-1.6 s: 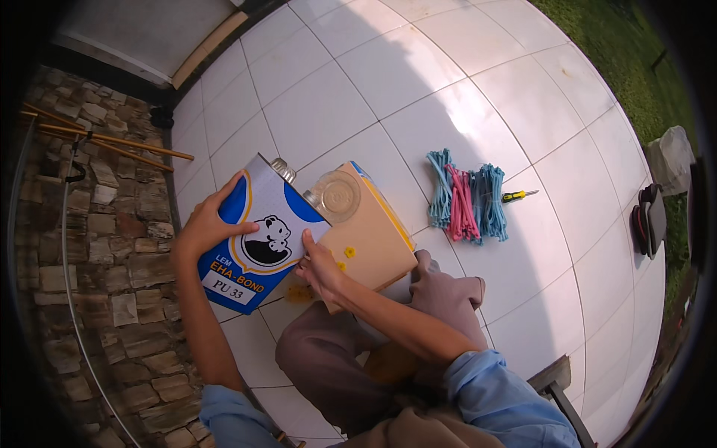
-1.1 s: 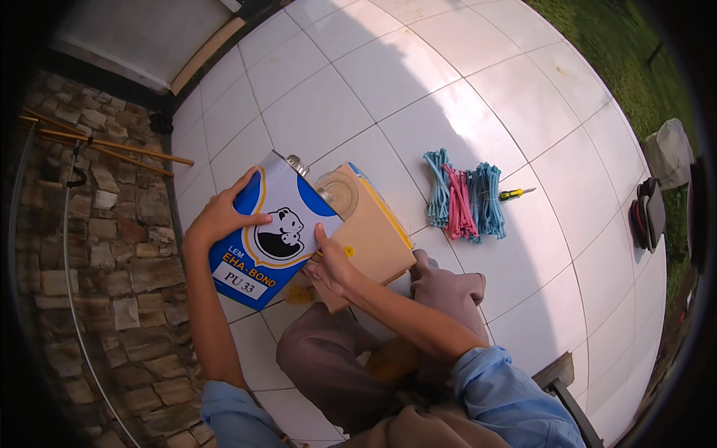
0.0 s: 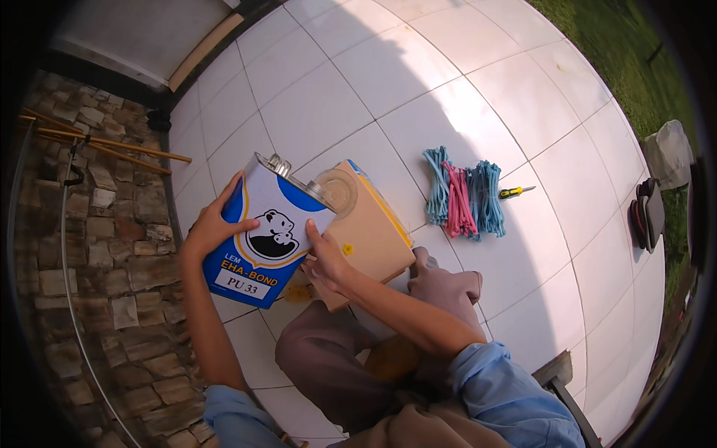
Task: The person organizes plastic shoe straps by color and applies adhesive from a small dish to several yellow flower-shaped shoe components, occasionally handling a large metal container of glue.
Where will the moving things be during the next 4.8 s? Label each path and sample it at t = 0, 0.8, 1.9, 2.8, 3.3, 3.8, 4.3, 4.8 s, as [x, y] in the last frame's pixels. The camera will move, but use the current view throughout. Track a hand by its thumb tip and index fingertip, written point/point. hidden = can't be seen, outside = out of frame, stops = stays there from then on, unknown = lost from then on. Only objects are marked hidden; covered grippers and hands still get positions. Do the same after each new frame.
blue and white metal glue can: [267, 233] [245, 262] [277, 325] [268, 333] stops
small blue and white can cap: hidden hidden [314, 269] [314, 269] [331, 257] [237, 301] [240, 325] [250, 318]
left hand: [259, 230]/[240, 175] [250, 303]/[218, 283] [290, 343]/[259, 340] [272, 268]/[264, 254] [330, 253]/[327, 247] [248, 294]/[241, 292] [252, 320]/[250, 322] [261, 312]/[259, 313]
right hand: [312, 216]/[299, 222] [265, 272]/[283, 221] [273, 301]/[270, 291] [322, 233]/[308, 227] [338, 263]/[316, 243] [251, 301]/[228, 280] [252, 322]/[231, 310] [258, 313]/[246, 298]

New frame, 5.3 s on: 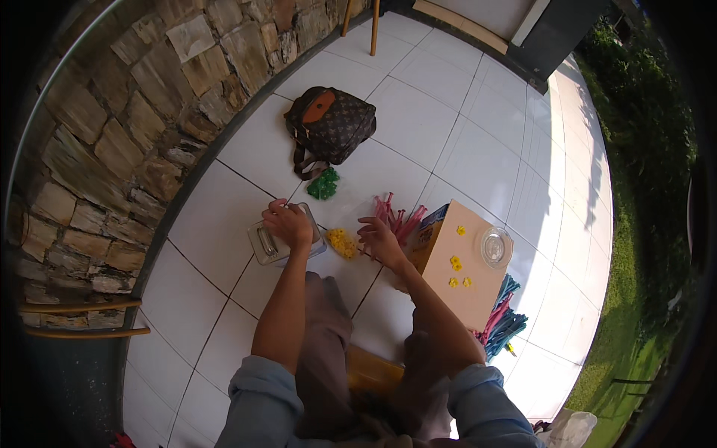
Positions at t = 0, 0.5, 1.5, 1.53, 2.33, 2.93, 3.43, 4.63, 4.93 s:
yellow plastic flower: [454, 261] [454, 261] [484, 246] [487, 245] [494, 232] [520, 236] [523, 233] [455, 231] [455, 231]
yellow plastic flower: [457, 267] [457, 267] [457, 267] [457, 267] [457, 267] hidden hidden [459, 264] [479, 253]
left hand: [291, 204]/[282, 203] [469, 225]/[470, 219] [477, 248]/[475, 243] [479, 247]/[477, 242] [484, 230]/[482, 228] [507, 234]/[506, 231] [509, 232]/[507, 230] [448, 266]/[451, 257] [460, 260]/[460, 254]
right hand: [366, 234]/[367, 217] [523, 259]/[521, 251] [500, 263]/[504, 254] [499, 264]/[503, 254] [503, 262]/[503, 251] [519, 256]/[525, 238] [517, 255]/[521, 237] [502, 252]/[509, 239] [512, 262]/[517, 250]

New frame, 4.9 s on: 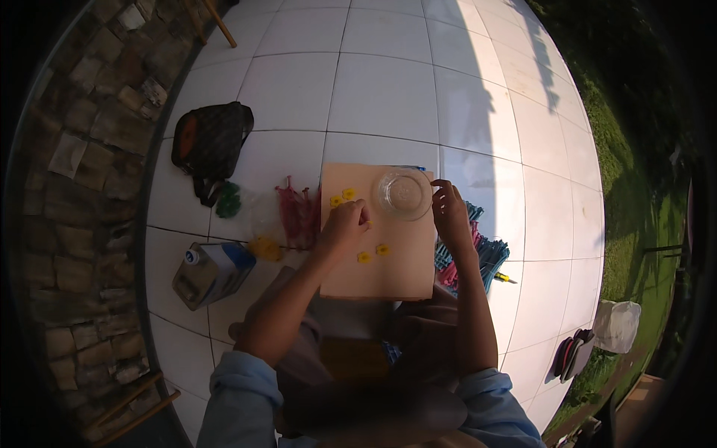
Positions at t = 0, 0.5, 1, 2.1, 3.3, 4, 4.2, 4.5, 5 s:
yellow plastic flower: [369, 216] [392, 176] [393, 170] [340, 212] hidden hidden hidden hidden hidden
yellow plastic flower: [382, 250] [382, 250] [382, 250] [382, 250] [374, 187] [377, 182] [389, 178] stops
left hand: [369, 224]/[363, 218] [390, 178]/[383, 176] [385, 173]/[381, 165] [337, 213]/[332, 207] [371, 189]/[365, 186] [372, 181]/[368, 177] [382, 177]/[383, 175] [384, 177]/[385, 175] [377, 177]/[378, 175]
right hand: [437, 199]/[436, 182] [422, 211]/[416, 193] [430, 198]/[419, 173] [456, 183]/[452, 163] [416, 212]/[410, 192] [431, 202]/[422, 184] [428, 201]/[415, 177] [416, 205]/[401, 182] [448, 190]/[444, 170]

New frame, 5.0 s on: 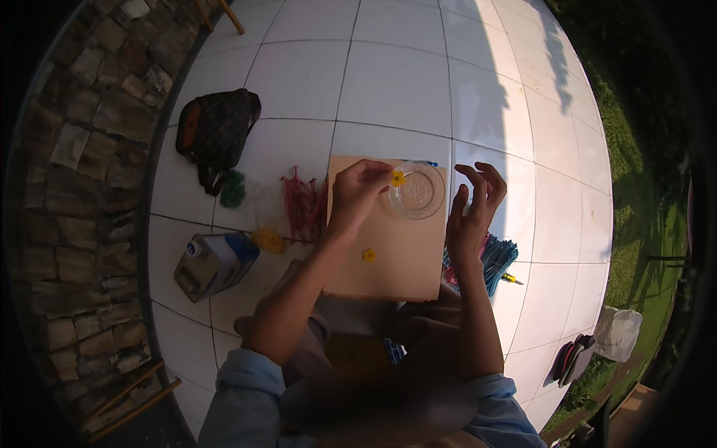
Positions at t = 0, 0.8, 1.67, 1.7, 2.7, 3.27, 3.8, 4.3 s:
yellow plastic flower: [398, 178] [371, 207] stops
yellow plastic flower: [369, 255] [369, 255] [387, 176] [389, 177] [399, 173] [393, 174] [342, 176] [349, 180]
left hand: [387, 172]/[389, 170] [370, 242]/[376, 231] [384, 175]/[379, 171] [385, 175]/[380, 172] [393, 174]/[394, 168] [384, 172]/[385, 167] [337, 176]/[335, 172] [305, 147]/[304, 152]
right hand: [462, 189]/[458, 168] [474, 190]/[480, 171] [432, 205]/[424, 186] [431, 205]/[423, 187] [423, 198]/[407, 177] [461, 180]/[465, 156] [438, 175]/[449, 153] [469, 176]/[481, 160]

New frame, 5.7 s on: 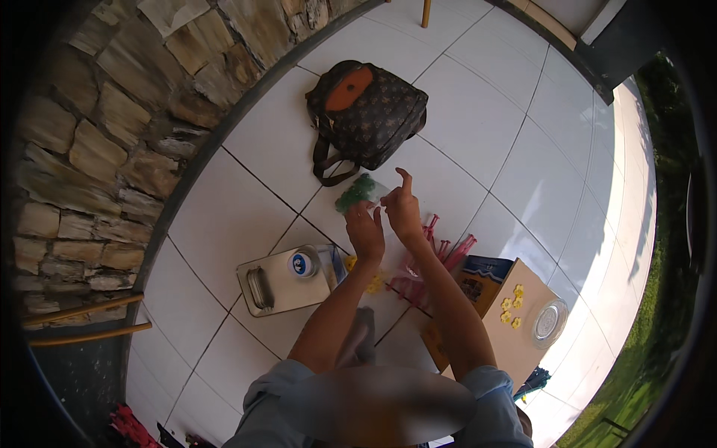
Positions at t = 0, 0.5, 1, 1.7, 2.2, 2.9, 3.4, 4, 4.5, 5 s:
clear bag of green pieces: [360, 194] [502, 327] [475, 372] [467, 337] [454, 347] [489, 386] [517, 401] [525, 405] [503, 373] [502, 375]
left hand: [380, 210]/[371, 203] [465, 246]/[460, 248] [472, 327]/[473, 321] [456, 321]/[461, 294] [449, 322]/[475, 290] [500, 351]/[502, 335] [515, 341]/[513, 339] [518, 389]/[524, 384] [479, 365]/[505, 349] [478, 358]/[480, 352]
right hand: [387, 202]/[400, 174] [532, 290]/[595, 238] [500, 316]/[548, 284] [483, 335]/[526, 299] [484, 326]/[523, 291] [528, 327]/[547, 288] [559, 372]/[565, 344] [540, 381]/[543, 352] [495, 372]/[522, 342] [508, 368]/[534, 337]

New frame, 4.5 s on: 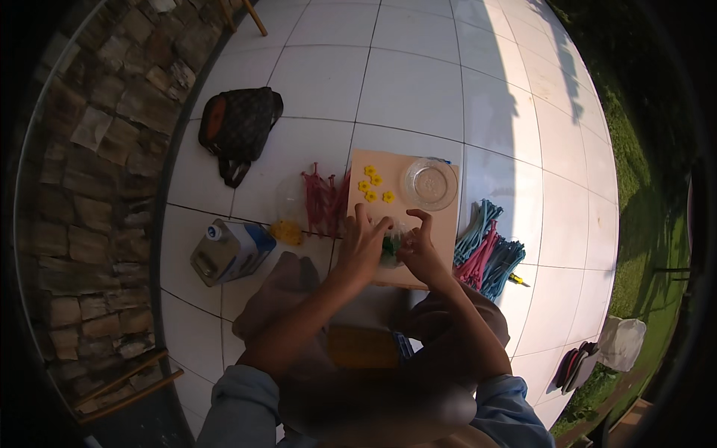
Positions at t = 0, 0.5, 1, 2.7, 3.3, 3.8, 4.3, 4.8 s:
clear bag of green pieces: [390, 244] [391, 247] [389, 247] [419, 259] [419, 255] stops
left hand: [377, 250]/[388, 225] [378, 246]/[374, 240] [378, 243]/[377, 237] [407, 253]/[405, 249] [405, 244]/[405, 242] [413, 247]/[412, 237] [378, 222]/[374, 213] [385, 226]/[382, 212]
right hand: [398, 251]/[409, 213] [408, 242]/[408, 201] [405, 244]/[404, 201] [434, 250]/[442, 213] [436, 247]/[441, 208] [434, 249]/[447, 206] [438, 241]/[454, 204] [441, 240]/[450, 205]

